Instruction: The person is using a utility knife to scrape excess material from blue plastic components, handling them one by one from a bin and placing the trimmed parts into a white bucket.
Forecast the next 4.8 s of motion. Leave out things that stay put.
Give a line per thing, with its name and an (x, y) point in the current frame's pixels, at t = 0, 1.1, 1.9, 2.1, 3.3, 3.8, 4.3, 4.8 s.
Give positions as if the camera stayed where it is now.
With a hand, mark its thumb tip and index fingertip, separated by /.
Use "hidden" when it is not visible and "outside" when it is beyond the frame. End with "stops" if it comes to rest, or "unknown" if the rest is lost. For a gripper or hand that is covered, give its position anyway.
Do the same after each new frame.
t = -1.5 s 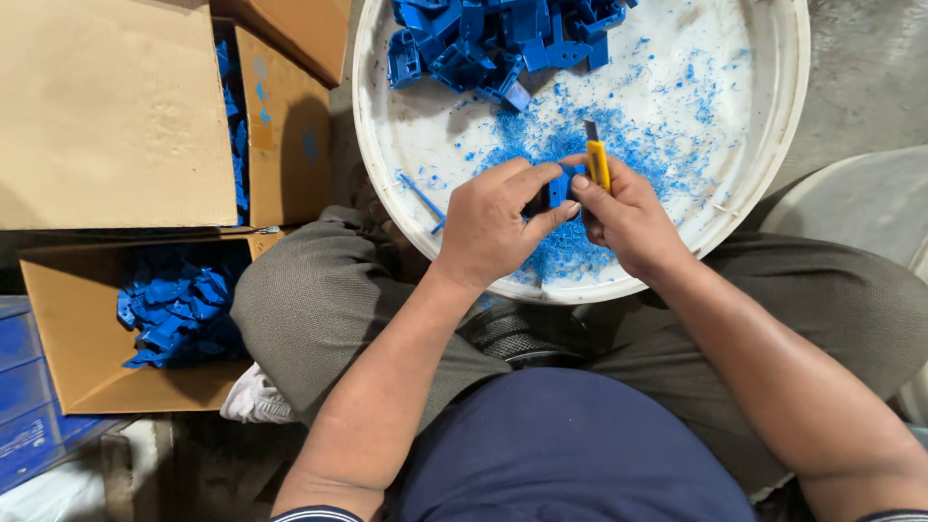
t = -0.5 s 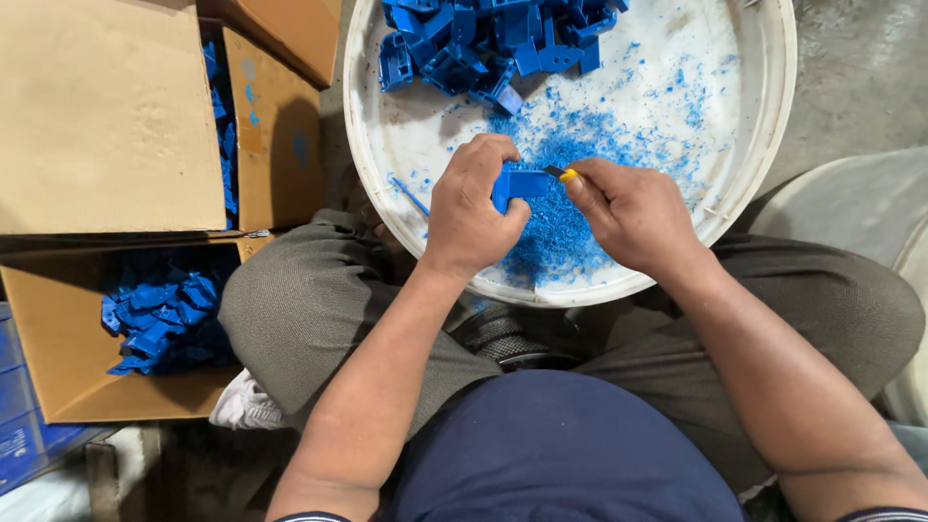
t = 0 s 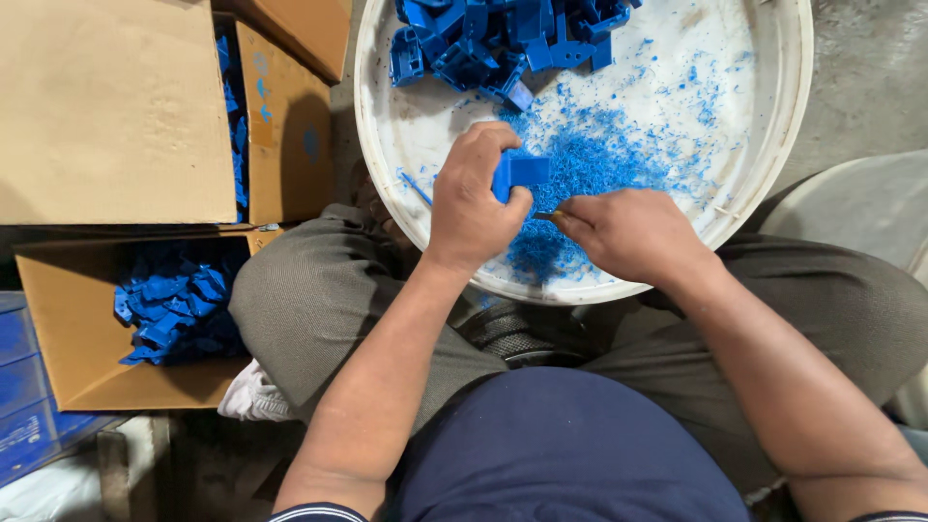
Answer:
yellow utility knife: (560, 218) (595, 202) (605, 197) (648, 94) (657, 162) (675, 134) (656, 129) (623, 168)
blue plastic component: (518, 173) (534, 221) (541, 215) (489, 215) hidden hidden hidden hidden
blue plastic component: (509, 87) (509, 87) (509, 87) (509, 87) (501, 44) (571, 177) (602, 159) (555, 190)
left hand: (514, 186)/(513, 145) (537, 199)/(548, 179) (547, 181)/(558, 173) (488, 181)/(494, 160) (518, 45)/(497, 32) (593, 202)/(585, 172) (601, 204)/(590, 144) (551, 179)/(559, 167)
right hand: (560, 219)/(565, 213) (557, 221)/(601, 214) (575, 204)/(609, 206) (631, 134)/(632, 134) (638, 191)/(645, 156) (651, 151)/(660, 131) (634, 141)/(647, 154) (615, 169)/(592, 157)

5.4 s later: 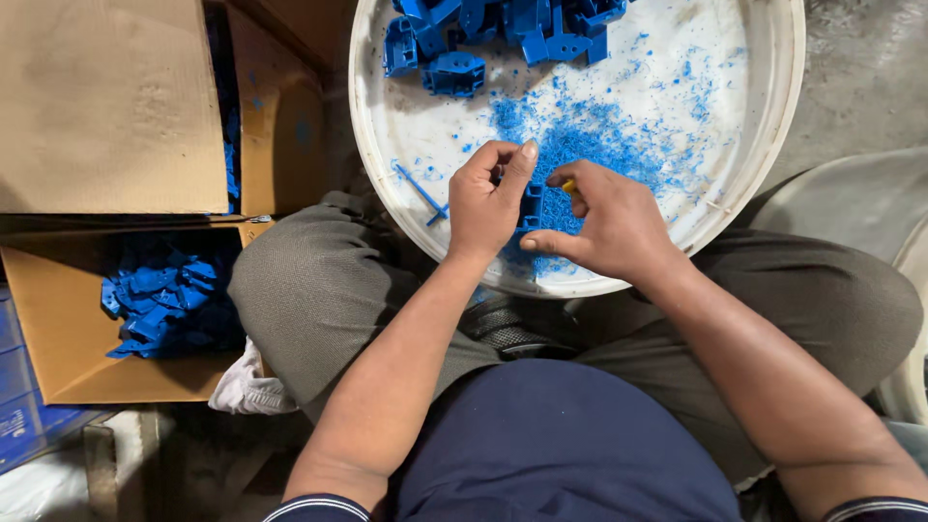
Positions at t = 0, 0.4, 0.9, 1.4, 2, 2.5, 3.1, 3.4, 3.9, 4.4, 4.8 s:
yellow utility knife: (570, 186) (569, 192) (564, 197) (559, 215) (566, 207) (580, 194) (574, 202) (573, 211) (572, 195) (565, 203) (571, 190)
left hand: (532, 150)/(528, 164) (533, 152)/(530, 164) (535, 153)/(528, 167) (530, 153)/(523, 167) (518, 148)/(519, 159) (515, 159)/(534, 176) (520, 165)/(535, 185) (525, 163)/(529, 195) (519, 158)/(521, 194) (524, 161)/(516, 197) (511, 160)/(518, 192)
right hand: (525, 249)/(556, 183) (525, 249)/(562, 194) (521, 249)/(566, 206) (518, 242)/(565, 222) (533, 220)/(567, 218) (541, 226)/(574, 200) (536, 230)/(572, 207) (539, 225)/(578, 225) (530, 225)/(570, 194) (530, 223)/(572, 213) (533, 215)/(566, 197)

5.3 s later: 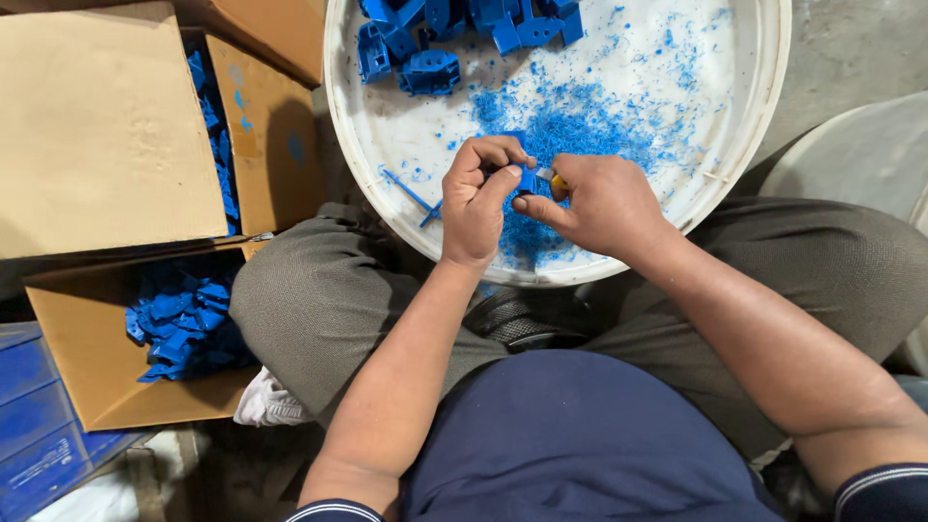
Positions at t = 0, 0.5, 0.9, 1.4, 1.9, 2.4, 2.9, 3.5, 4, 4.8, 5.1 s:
yellow utility knife: (558, 183) (559, 187) (557, 192) (565, 168) (564, 169) (557, 168) (546, 175) (541, 177) (540, 183) (539, 191) (539, 181)
blue plastic component: (522, 177) (524, 177) (519, 170) (505, 176) (507, 177) (507, 182) (509, 185) (509, 193) (509, 189) (507, 177) (506, 180)
left hand: (514, 172)/(505, 168) (517, 174)/(510, 170) (518, 170)/(508, 167) (509, 151)/(513, 156) (529, 159)/(523, 163) (506, 144)/(511, 167) (511, 146)/(514, 167) (510, 144)/(513, 166) (510, 142)/(511, 164) (506, 135)/(512, 156) (506, 135)/(512, 156)
right hand: (518, 209)/(568, 198) (521, 209)/(570, 201) (518, 203)/(570, 205) (521, 209)/(559, 172) (528, 181)/(551, 171) (519, 228)/(552, 172) (510, 234)/(544, 177) (504, 248)/(546, 179) (502, 240)/(549, 186) (504, 232)/(544, 189) (501, 233)/(542, 182)

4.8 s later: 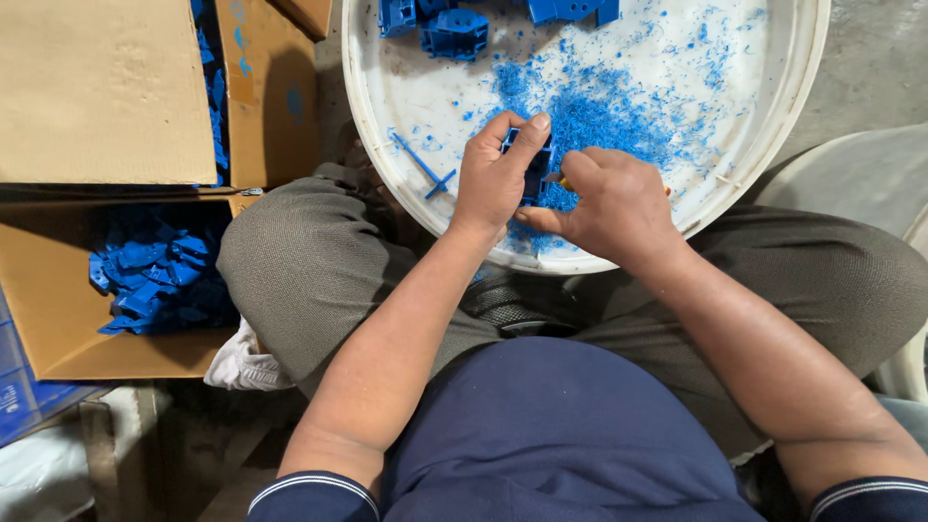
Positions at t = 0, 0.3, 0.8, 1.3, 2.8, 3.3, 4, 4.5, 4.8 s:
yellow utility knife: (567, 183) (568, 172) (564, 183) (574, 188) (548, 164) (589, 110) (619, 143) (601, 169) (589, 176)
blue plastic component: (535, 165) (535, 168) (532, 166) (527, 155) (505, 142) (503, 87) (568, 168) (542, 155) (546, 159)
left hand: (541, 121)/(542, 143) (540, 121)/(542, 143) (534, 118)/(536, 142) (508, 109)/(517, 125) (465, 106)/(493, 109) (449, 54)/(461, 58) (581, 128)/(581, 136) (531, 106)/(533, 124) (542, 116)/(536, 131)
right hand: (526, 221)/(572, 181) (524, 223)/(571, 173) (520, 220)/(571, 185) (527, 203)/(579, 200) (511, 181)/(545, 177) (554, 138)/(569, 103) (582, 169)/(590, 153) (555, 197)/(583, 167) (542, 204)/(582, 181)

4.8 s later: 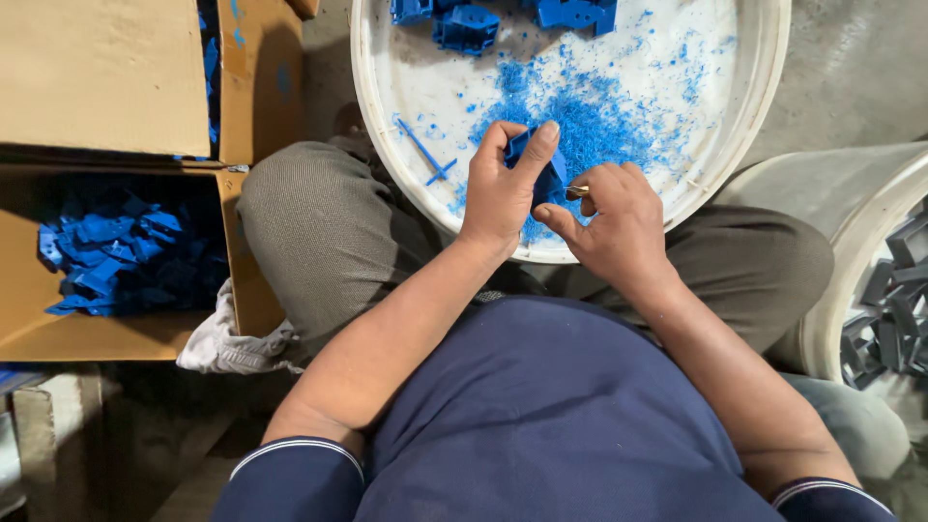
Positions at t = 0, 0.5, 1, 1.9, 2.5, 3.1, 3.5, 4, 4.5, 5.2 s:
yellow utility knife: (583, 190) (591, 189) (587, 189) (587, 191) (593, 187) (580, 195) (581, 207) (574, 211) (611, 185) (577, 199)
blue plastic component: (544, 171) (551, 165) (550, 166) (545, 164) (541, 166) (548, 175) (553, 184) (551, 183) (558, 174) (547, 197)
left hand: (548, 129)/(535, 145) (569, 134)/(539, 153) (564, 129)/(540, 153) (574, 135)/(536, 154) (565, 128)/(532, 150) (582, 144)/(538, 159) (575, 144)/(553, 158) (569, 144)/(552, 156) (554, 142)/(546, 123) (563, 147)/(556, 140)
right hand: (536, 214)/(576, 194) (544, 213)/(586, 194) (539, 209)/(582, 195) (544, 209)/(585, 196) (542, 213)/(580, 191) (536, 223)/(584, 201) (534, 228)/(585, 212) (530, 226)/(584, 220) (575, 186)/(590, 182) (530, 241)/(571, 200)

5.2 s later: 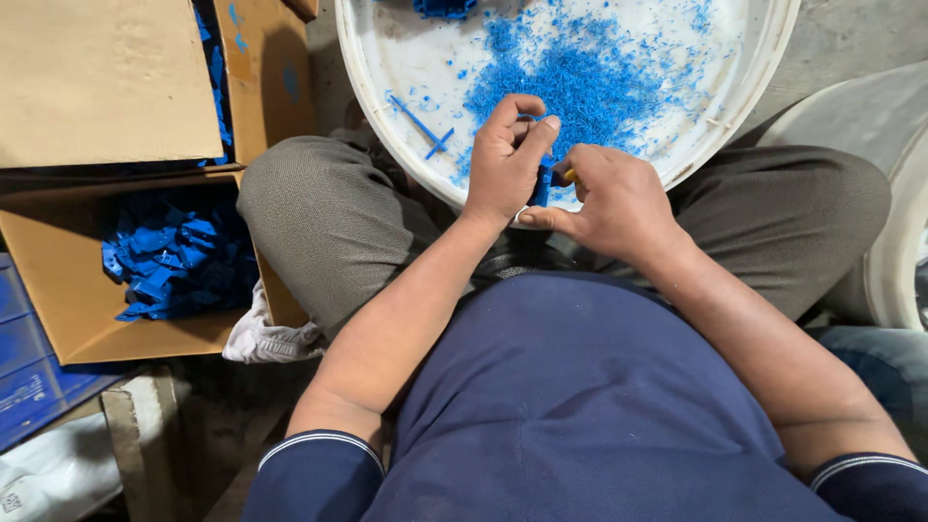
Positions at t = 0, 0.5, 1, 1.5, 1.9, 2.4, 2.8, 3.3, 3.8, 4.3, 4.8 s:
yellow utility knife: (570, 175) (570, 180) (571, 176) (569, 183) (569, 182) (574, 173) (567, 178) (566, 186) (569, 190) (568, 195) (592, 165)
right hand: (525, 223)/(565, 177) (525, 218)/(570, 179) (526, 216)/(569, 177) (523, 210)/(570, 181) (527, 213)/(579, 199) (529, 219)/(572, 180) (520, 212)/(571, 182) (523, 208)/(572, 187) (522, 206)/(578, 193) (521, 207)/(583, 201) (553, 172)/(577, 174)

